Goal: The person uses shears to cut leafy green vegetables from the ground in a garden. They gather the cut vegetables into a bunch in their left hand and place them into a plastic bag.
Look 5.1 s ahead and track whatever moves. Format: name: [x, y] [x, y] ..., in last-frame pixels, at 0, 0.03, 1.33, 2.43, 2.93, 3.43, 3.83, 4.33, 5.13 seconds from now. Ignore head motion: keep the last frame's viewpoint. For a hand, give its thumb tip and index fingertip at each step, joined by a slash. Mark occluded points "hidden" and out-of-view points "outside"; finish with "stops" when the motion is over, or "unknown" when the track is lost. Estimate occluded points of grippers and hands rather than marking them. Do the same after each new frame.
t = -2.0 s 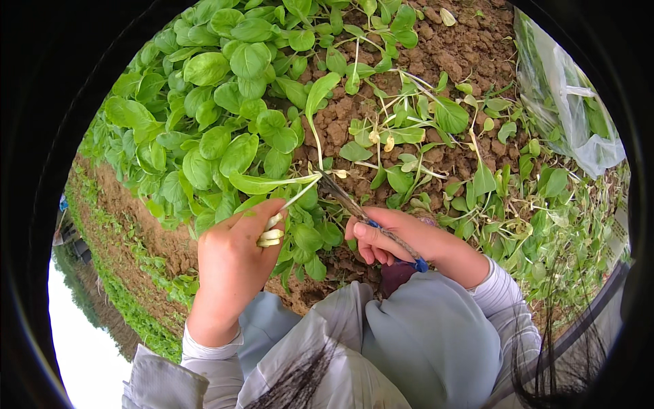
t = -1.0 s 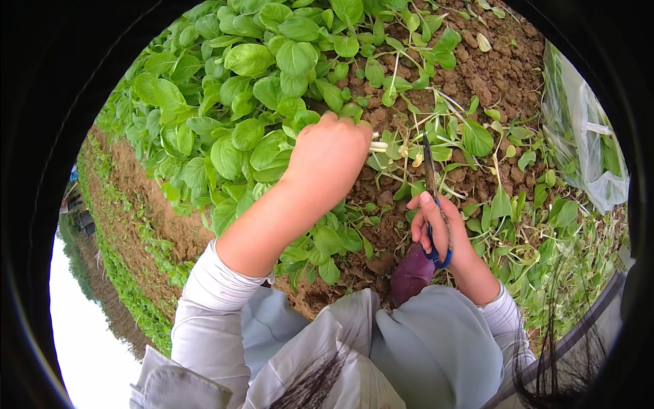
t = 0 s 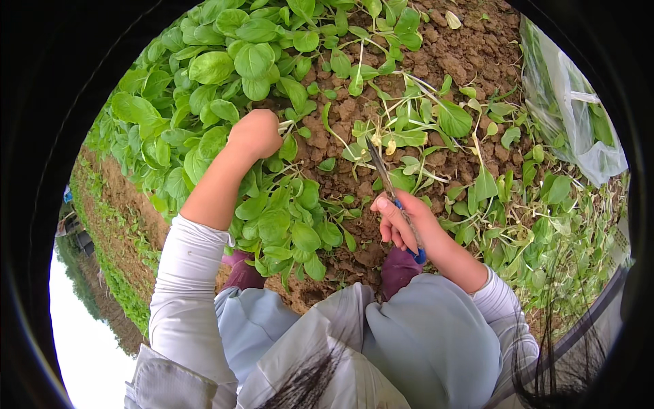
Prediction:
blue-handled shears: [392, 198] [393, 198] [391, 217] [392, 205] [390, 204] [389, 206] [386, 211] [396, 203] [406, 197]
bunch of leafy greens: [280, 129] [282, 128] [310, 191] [283, 185] [275, 186] [243, 201] [301, 194] [355, 180] [318, 192]
left hand: [278, 138]/[270, 134] [276, 139]/[268, 135] [304, 132]/[328, 128] [283, 180]/[274, 177] [286, 191]/[272, 186] [265, 185]/[258, 188] [322, 178]/[316, 181] [358, 186]/[349, 175] [310, 134]/[315, 138]
right hand: [381, 199]/[376, 211] [380, 202]/[376, 212] [364, 225]/[376, 208] [372, 207]/[377, 210] [372, 209]/[377, 212] [368, 214]/[375, 212] [365, 218]/[373, 218] [376, 208]/[384, 215] [387, 198]/[388, 201]

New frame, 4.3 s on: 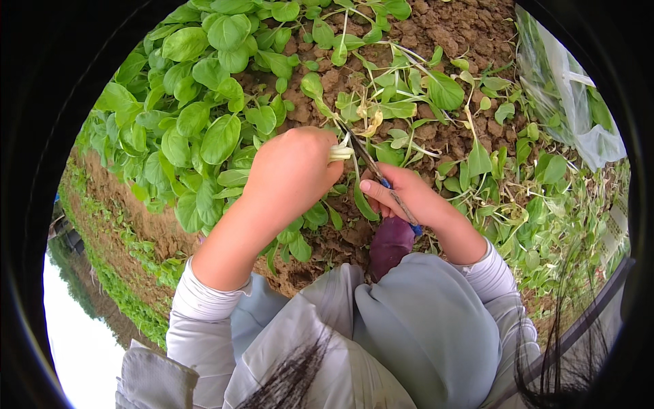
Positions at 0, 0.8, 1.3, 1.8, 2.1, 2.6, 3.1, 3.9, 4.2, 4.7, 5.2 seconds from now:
blue-handled shears: [381, 179] [391, 173] [394, 168] [381, 172] [383, 174] [379, 180] [380, 179] [359, 201] [363, 191] [387, 171] [383, 173]
bunch of leafy greens: [335, 155] [296, 170] [287, 171] [261, 178] [260, 177] [269, 180] [269, 181] [259, 190] [284, 192] [282, 174] [225, 180]
left hand: [338, 162]/[328, 151] [285, 109]/[291, 113] [265, 114]/[269, 118] [267, 177]/[256, 171] [272, 167]/[255, 170] [278, 175]/[263, 170] [272, 179]/[262, 174] [290, 146]/[291, 157] [318, 150]/[321, 162] [266, 117]/[267, 125] [193, 135]/[206, 131]
right hand: [360, 185]/[368, 192] [371, 174]/[372, 177] [373, 162]/[371, 176] [362, 174]/[364, 181] [365, 177]/[367, 184] [359, 184]/[365, 189] [359, 186]/[366, 189] [342, 212]/[350, 210] [343, 192]/[354, 206] [369, 169]/[363, 179] [364, 173]/[363, 183]

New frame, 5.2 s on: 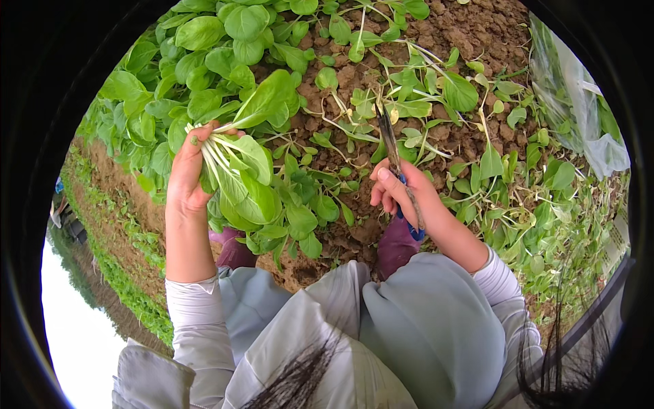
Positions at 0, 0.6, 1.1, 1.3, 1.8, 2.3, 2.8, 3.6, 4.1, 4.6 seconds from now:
blue-handled shears: [398, 171] [396, 176] [392, 182] [371, 205] [376, 194] [403, 169] [391, 182] [390, 183] [379, 194] [393, 180]
bunch of leafy greens: [237, 172] [269, 186] [234, 197] [249, 198] [291, 191] [238, 179] [268, 207] [250, 215] [265, 192] [264, 181]
left hand: [206, 125]/[219, 122] [278, 178]/[265, 177] [258, 187]/[253, 180] [279, 180]/[277, 167] [322, 178]/[318, 161] [265, 148]/[259, 154] [289, 183]/[281, 187] [272, 189]/[270, 188] [296, 155]/[288, 145] [297, 152]/[292, 135]
right hand: [379, 169]/[377, 180] [376, 174]/[377, 184] [372, 185]/[371, 190] [354, 214]/[363, 214] [355, 203]/[374, 210] [383, 166]/[383, 181] [370, 184]/[375, 192] [370, 188]/[377, 195] [359, 206]/[370, 202] [370, 182]/[377, 195]

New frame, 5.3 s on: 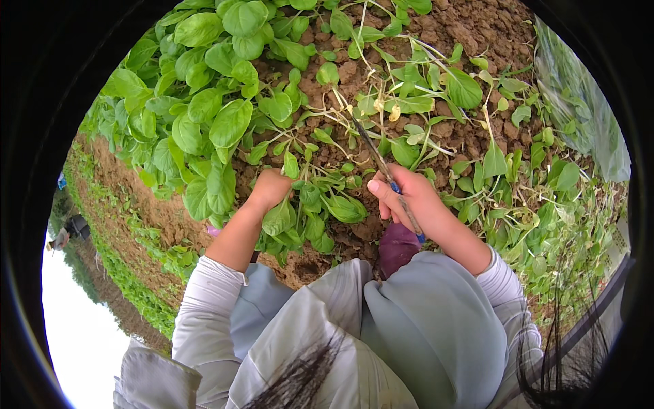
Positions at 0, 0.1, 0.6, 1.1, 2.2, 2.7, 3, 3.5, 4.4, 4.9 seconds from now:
blue-handled shears: [390, 181] [390, 181] [382, 193] [376, 196] [393, 177] [391, 177] [388, 181] [384, 190] [393, 179] [389, 178]
bunch of leafy greens: [280, 210] [283, 211] [247, 213] [290, 184] [297, 217] [305, 220] [309, 219] [261, 227] [277, 186] [282, 229]
left hand: [303, 176]/[294, 186] [301, 180]/[295, 188] [263, 180]/[262, 177] [321, 159]/[311, 151] [308, 189]/[306, 189] [298, 180]/[307, 182] [303, 178]/[316, 177] [281, 190]/[278, 189] [305, 158]/[296, 152] [293, 207]/[292, 202]
right hand: [369, 183]/[378, 193] [369, 184]/[376, 193] [360, 201]/[369, 202] [357, 207]/[370, 205] [371, 177]/[375, 189] [370, 178]/[374, 188] unknown

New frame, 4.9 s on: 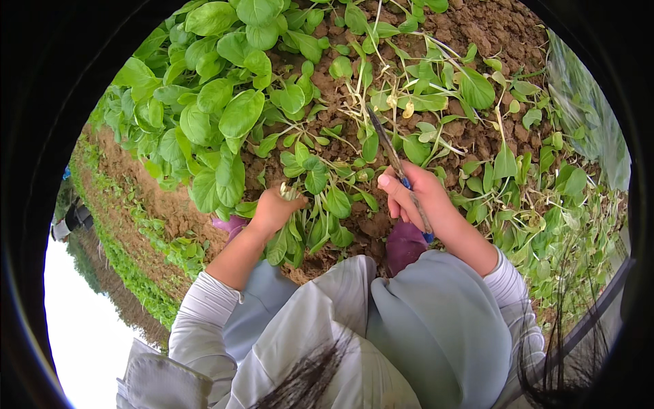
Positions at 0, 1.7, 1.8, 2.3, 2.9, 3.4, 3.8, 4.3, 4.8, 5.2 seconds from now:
blue-handled shears: [402, 175] [385, 186] [392, 184] [415, 166] [400, 174] [377, 200] [383, 194] [405, 169] [399, 177] [398, 180]
bunch of leafy greens: [289, 222] [298, 173] [304, 164] [269, 174] [297, 226] [276, 202] [291, 191] [289, 220] [321, 233] [299, 239]
left hand: [302, 200]/[300, 196] [327, 142]/[319, 135] [334, 133]/[325, 125] [300, 144]/[291, 135] [312, 201]/[309, 199] [302, 171]/[297, 163] [318, 158]/[310, 153] [307, 196]/[304, 191] [326, 199]/[328, 201] [316, 206]/[320, 204]
right hand: [381, 177]/[383, 186] [367, 197]/[376, 206] [374, 190]/[381, 202] [394, 162]/[396, 183] [379, 175]/[382, 188] [357, 212]/[377, 213] [362, 204]/[383, 207] [382, 168]/[384, 186] [376, 180]/[384, 192] [375, 183]/[381, 193]

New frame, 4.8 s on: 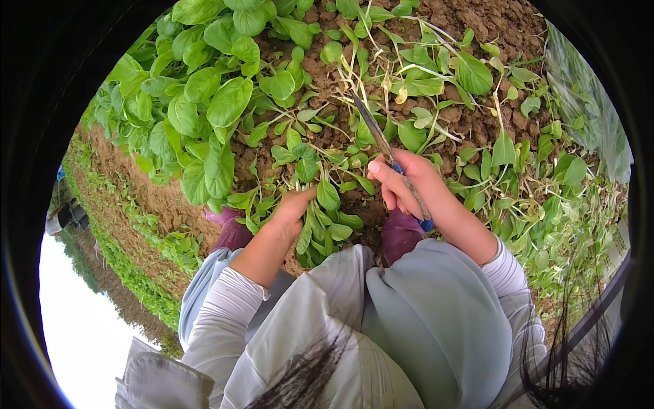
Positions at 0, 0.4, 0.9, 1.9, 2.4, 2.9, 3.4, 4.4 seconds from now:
blue-handled shears: [393, 164] [392, 167] [364, 201] [404, 158] [396, 164] [395, 168] [369, 203] [405, 159]
bunch of leafy greens: [315, 223] [293, 230] [246, 204] [239, 198] [284, 220] [257, 224] [278, 211] [235, 188]
left hand: [319, 188]/[322, 191] [309, 195]/[313, 194] [273, 174]/[267, 167] [222, 158]/[232, 133] [293, 196]/[279, 190] [271, 196]/[270, 191] [290, 177]/[292, 172] [235, 153]/[236, 140]
right hand: [370, 167]/[378, 180] [368, 170]/[375, 181] [347, 216]/[357, 218] [385, 153]/[379, 171] [373, 166]/[379, 178] [372, 170]/[375, 178] [353, 220]/[368, 209] [382, 156]/[386, 173]

